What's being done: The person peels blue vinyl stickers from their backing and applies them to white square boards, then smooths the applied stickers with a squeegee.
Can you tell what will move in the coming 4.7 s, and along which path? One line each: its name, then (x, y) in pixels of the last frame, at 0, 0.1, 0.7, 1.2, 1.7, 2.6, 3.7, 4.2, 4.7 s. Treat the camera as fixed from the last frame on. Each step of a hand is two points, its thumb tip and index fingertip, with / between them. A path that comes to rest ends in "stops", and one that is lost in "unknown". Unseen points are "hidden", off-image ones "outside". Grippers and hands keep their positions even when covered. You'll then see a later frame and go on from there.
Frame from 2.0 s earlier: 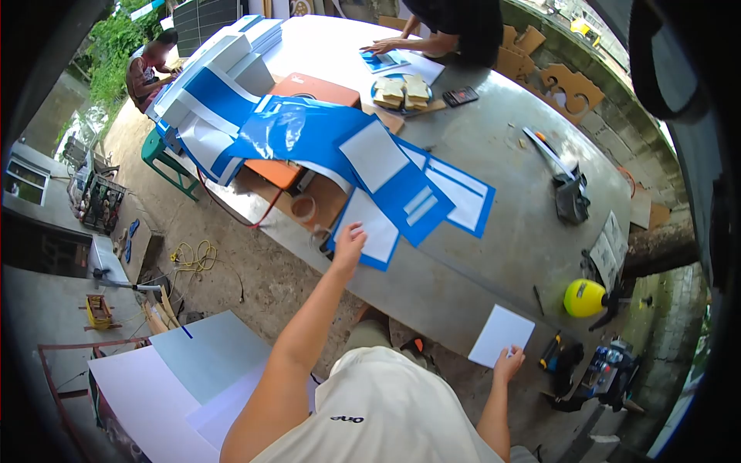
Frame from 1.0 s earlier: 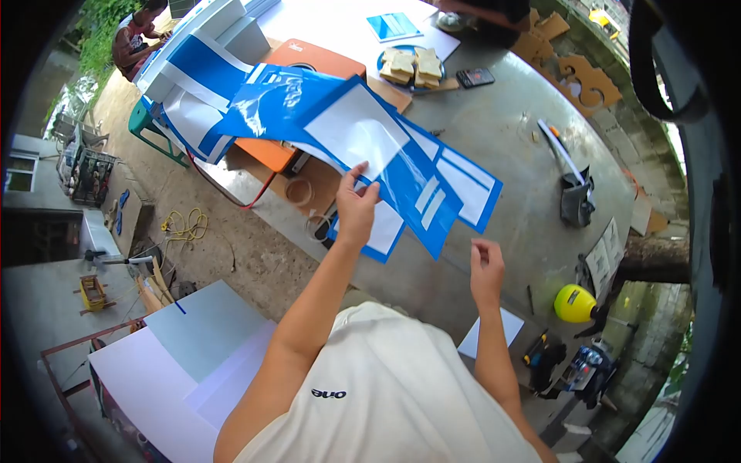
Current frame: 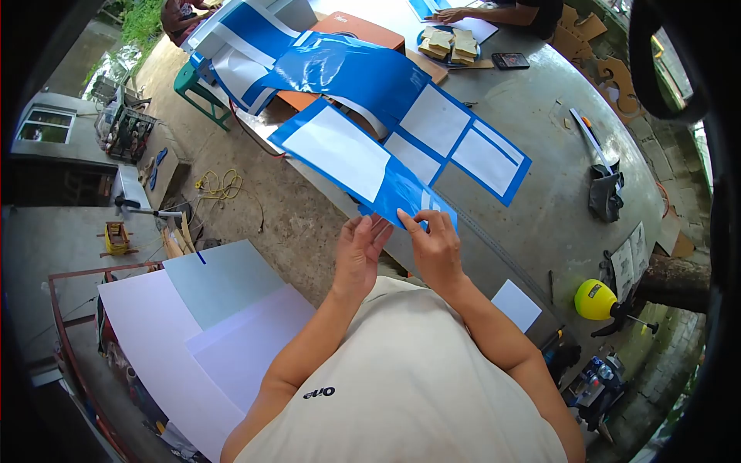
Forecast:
blue-bordered white backing sheet: (365, 169) (365, 181) (355, 171) (331, 168) (339, 152) (364, 175) (368, 179) (360, 179) (357, 178)
blue vinyl sticker: (415, 199) (421, 205) (398, 202) (393, 191) (395, 178) (400, 212) (406, 200) (411, 200) (415, 199)
left hand: (367, 219)/(363, 215) (371, 218)/(364, 208) (379, 222)/(374, 205) (382, 228)/(376, 213) (387, 229)/(381, 212) (377, 218)/(362, 200) (356, 209)/(331, 182) (362, 214)/(345, 189) (359, 218)/(353, 196)
right hand: (419, 233)/(403, 212) (417, 236)/(401, 216) (399, 238)/(398, 217) (395, 227)/(395, 219) (401, 224)/(400, 217) (399, 218)/(397, 219) (416, 204)/(418, 206) (432, 199)/(433, 201) (440, 196)/(441, 198)

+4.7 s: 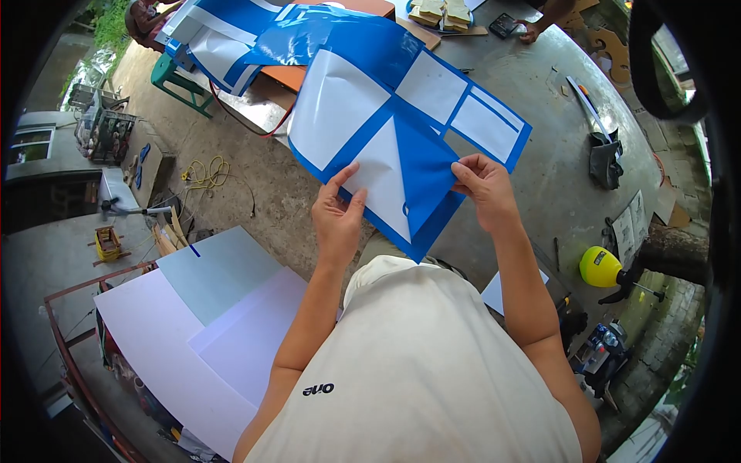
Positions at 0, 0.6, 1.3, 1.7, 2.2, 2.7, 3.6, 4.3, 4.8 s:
blue-bordered white backing sheet: (361, 148) (354, 152) (365, 163) (373, 176) (369, 180) (369, 181) (372, 182) (372, 182) (361, 180)
blue vinyl sticker: (425, 168) (402, 184) (400, 174) (400, 181) (398, 192) (399, 194) (408, 192) (413, 189) (394, 185)
left hand: (366, 192)/(357, 169) (386, 206)/(365, 172) (403, 223)/(369, 173) (396, 223)/(364, 183) (391, 221)/(358, 189) (392, 219)/(365, 194) (390, 220)/(383, 195) (383, 217)/(373, 188) (393, 226)/(363, 191)
right hand: (453, 163)/(452, 166) (400, 225)/(411, 203) (412, 216)/(417, 212) (417, 207)/(418, 203) (401, 234)/(403, 219) (396, 239)/(403, 220) (422, 214)/(425, 216) (429, 204)/(430, 174) (405, 233)/(417, 179)

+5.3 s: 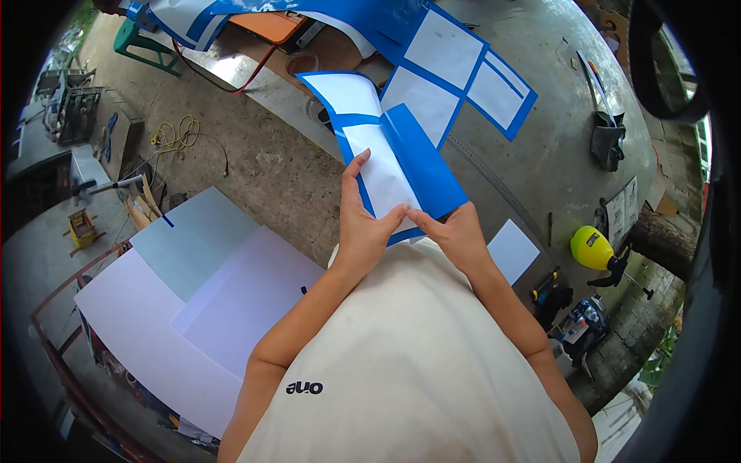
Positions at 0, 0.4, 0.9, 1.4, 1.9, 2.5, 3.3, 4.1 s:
blue-bordered white backing sheet: (367, 148) (366, 156) (373, 148) (374, 150) (369, 140) (369, 133) (379, 159) (362, 102)
blue vinyl sticker: (424, 160) (422, 167) (427, 164) (431, 163) (427, 160) (431, 162) (433, 140) (411, 77)
left hand: (407, 207)/(367, 153) (403, 216)/(366, 163) (411, 217)/(372, 166) (411, 215)/(374, 163) (408, 216)/(376, 165) (402, 218)/(376, 165) (404, 212)/(375, 153) (377, 137)/(352, 79)
right hand: (412, 213)/(417, 209) (414, 215)/(416, 211) (424, 214)/(432, 228) (427, 207)/(430, 196) (419, 204)/(423, 199) (429, 201)/(436, 177) (452, 172)/(497, 116) (448, 111)/(447, 92)

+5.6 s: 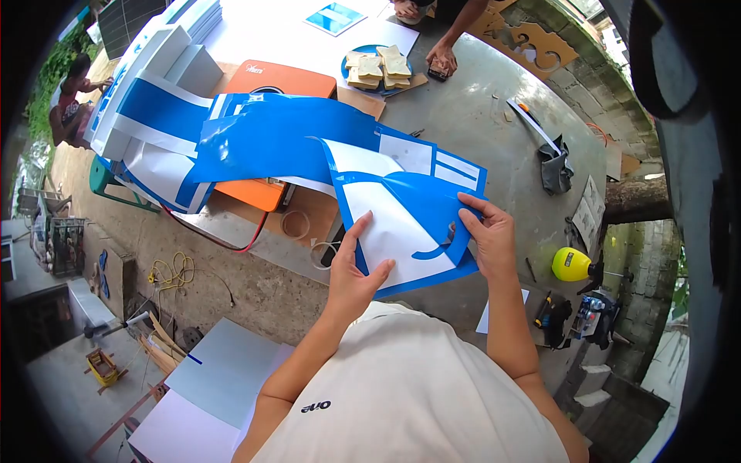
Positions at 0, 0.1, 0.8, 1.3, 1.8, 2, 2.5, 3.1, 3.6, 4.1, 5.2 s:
blue-bordered white backing sheet: (387, 218) (387, 218) (364, 182) (377, 187) (408, 180) (409, 192) (400, 260) (409, 272) (411, 273) (415, 282) (430, 299)
blue vinyl sticker: (434, 208) (433, 206) (393, 247) (393, 261) (430, 256) (436, 259) (427, 258) (444, 259) (446, 259) (442, 266) (455, 264)
left hand: (394, 263)/(371, 215) (395, 263)/(372, 215) (371, 271)/(357, 233) (374, 290)/(365, 260) (392, 276)/(392, 258) (406, 282)/(398, 252) (430, 290)/(405, 248) (431, 298)/(417, 258) (424, 303)/(416, 268) (428, 303)/(416, 271) (426, 313)/(418, 277)
right hand: (460, 211)/(460, 196) (460, 216)/(460, 198) (461, 239)/(464, 216) (432, 228)/(423, 217) (472, 219)/(462, 204) (470, 228)/(469, 210) (441, 298)/(450, 277) (450, 284)/(446, 286) (462, 268)/(453, 265) (451, 302)/(451, 275) (469, 269)/(458, 257)

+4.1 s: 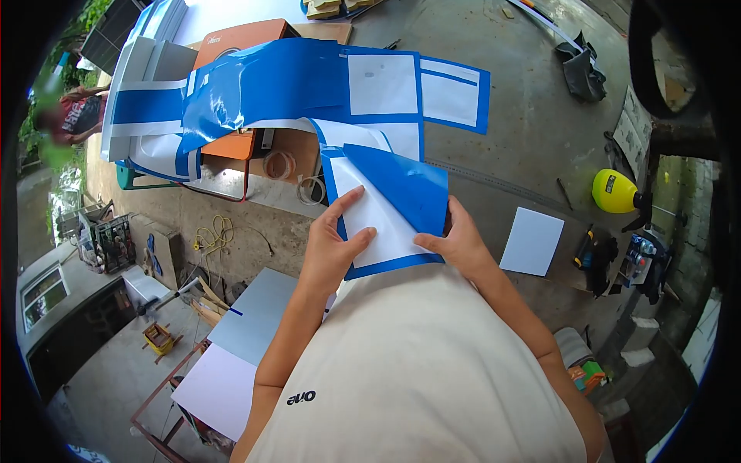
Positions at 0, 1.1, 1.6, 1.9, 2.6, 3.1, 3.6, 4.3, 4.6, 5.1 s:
blue-bordered white backing sheet: (373, 208) (388, 228) (389, 230) (385, 228) (356, 201) (340, 84) (362, 94) stops
blue vinyl sticker: (408, 185) (427, 182) (435, 167) (437, 159) (510, 96) (574, 171) (558, 242) (492, 289) (408, 324) (385, 352)
yellow pump spray bottle: (618, 192) (618, 192) (618, 192) (618, 192) (618, 192) (618, 192) (618, 192) (618, 192) (618, 192) (614, 245)
left hand: (376, 233)/(365, 194) (371, 246)/(367, 201) (359, 249)/(364, 201) (348, 248)/(359, 200) (307, 213)/(318, 166) (311, 115)/(310, 81) (436, 203)/(432, 176) (481, 311)/(467, 280) (407, 338)/(366, 323) (374, 362)/(350, 350)
right hand: (416, 231)/(428, 197) (444, 188)/(437, 174) (457, 157)/(448, 144) (461, 144)/(454, 132) (531, 83)/(524, 73) (597, 177)/(602, 159) (562, 261)/(567, 234) (637, 227)/(638, 223) (645, 205)/(638, 200) (650, 249)/(632, 250)

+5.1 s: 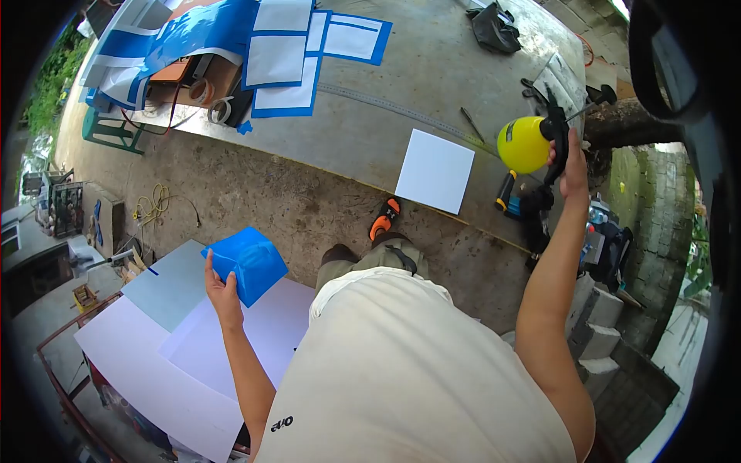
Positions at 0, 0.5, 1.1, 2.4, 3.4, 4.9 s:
blue vinyl sticker: (247, 264) (240, 295) (248, 316) (230, 295) (220, 267) (264, 284)
yellow pump spray bottle: (529, 142) (459, 265) (470, 264) (318, 320) (318, 301) (536, 125)
left hand: (232, 271)/(208, 250) (232, 303)/(224, 284) (248, 321)/(238, 305) (229, 299)/(220, 280) (221, 267)/(217, 249) (253, 294)/(245, 284)
right hand: (575, 129)/(554, 142) (484, 231)/(477, 254) (494, 234)/(487, 256) (292, 339)/(317, 331) (294, 308)/(320, 312) (494, 161)/(513, 153)

